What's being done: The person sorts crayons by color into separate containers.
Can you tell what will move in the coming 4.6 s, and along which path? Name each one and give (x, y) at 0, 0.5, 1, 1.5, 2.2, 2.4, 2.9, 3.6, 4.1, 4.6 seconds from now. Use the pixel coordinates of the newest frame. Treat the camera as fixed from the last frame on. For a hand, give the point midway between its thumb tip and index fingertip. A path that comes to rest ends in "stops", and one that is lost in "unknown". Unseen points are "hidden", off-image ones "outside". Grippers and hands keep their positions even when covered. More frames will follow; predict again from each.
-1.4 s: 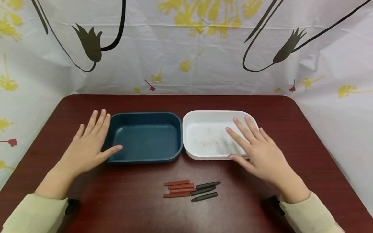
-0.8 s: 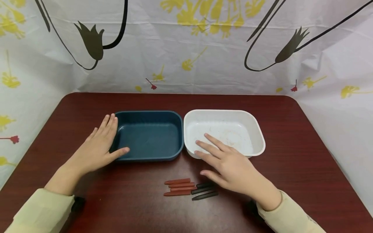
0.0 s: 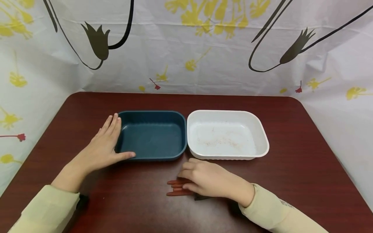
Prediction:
red crayon: (178, 182) (178, 182) (179, 182) (179, 182) (174, 173) (166, 165) (161, 150) (153, 147) (154, 149) (157, 151)
right hand: (184, 182) (186, 182) (188, 183) (189, 182) (181, 173) (177, 166) (169, 152) (160, 148) stops

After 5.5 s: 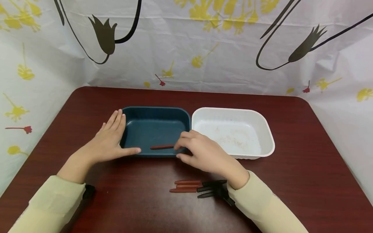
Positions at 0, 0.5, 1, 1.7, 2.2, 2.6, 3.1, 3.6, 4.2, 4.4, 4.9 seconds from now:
red crayon: (188, 182) (188, 182) (188, 182) (186, 182) (183, 175) (177, 169) (167, 160) (160, 147) (162, 138) (162, 140) (163, 143)
right hand: (179, 154) (189, 167) (191, 178) (195, 182) (192, 176) (184, 170) (176, 162) (167, 149) (167, 140) stops

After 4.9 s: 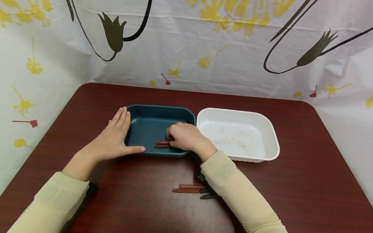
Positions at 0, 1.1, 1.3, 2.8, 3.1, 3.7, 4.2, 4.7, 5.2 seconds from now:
red crayon: (192, 186) (192, 186) (192, 186) (192, 186) (188, 186) (188, 184) (186, 178) (179, 167) (172, 152)
right hand: (173, 142) (183, 140) (189, 145) (195, 186) (195, 188) (196, 185) (193, 178) (185, 168) (178, 153)

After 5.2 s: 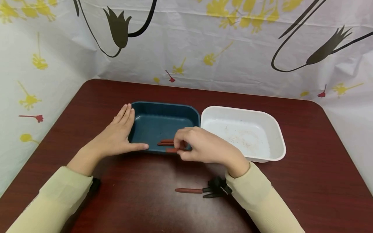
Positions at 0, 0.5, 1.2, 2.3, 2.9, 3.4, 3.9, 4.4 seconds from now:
red crayon: (177, 151) (172, 142) (173, 145) (177, 149) stops
right hand: (182, 152) (177, 144) (177, 146) (188, 146) (192, 171) (190, 186) (192, 193) (191, 189)

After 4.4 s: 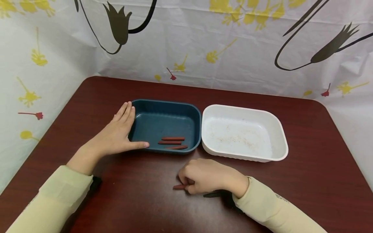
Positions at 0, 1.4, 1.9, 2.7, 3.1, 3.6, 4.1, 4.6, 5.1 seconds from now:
red crayon: (185, 187) (176, 151) (173, 142) (172, 142) (175, 146) stops
right hand: (192, 189) (181, 152) (177, 144) (175, 142) (176, 141) (190, 136) (218, 133) (265, 130) (274, 132)

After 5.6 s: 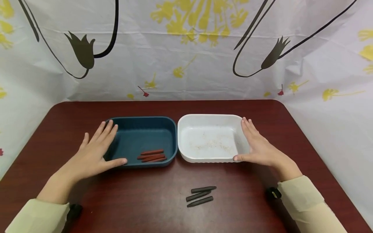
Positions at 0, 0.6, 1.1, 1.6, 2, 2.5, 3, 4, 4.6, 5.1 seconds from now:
black crayon: (203, 189) (203, 189) (203, 189) (205, 188) (204, 187) (201, 188) (200, 178) (202, 145) stops
left hand: (126, 142) (185, 168) (204, 187) (204, 188) (201, 189) (193, 188) (191, 179) (195, 150) (200, 144) (200, 146)

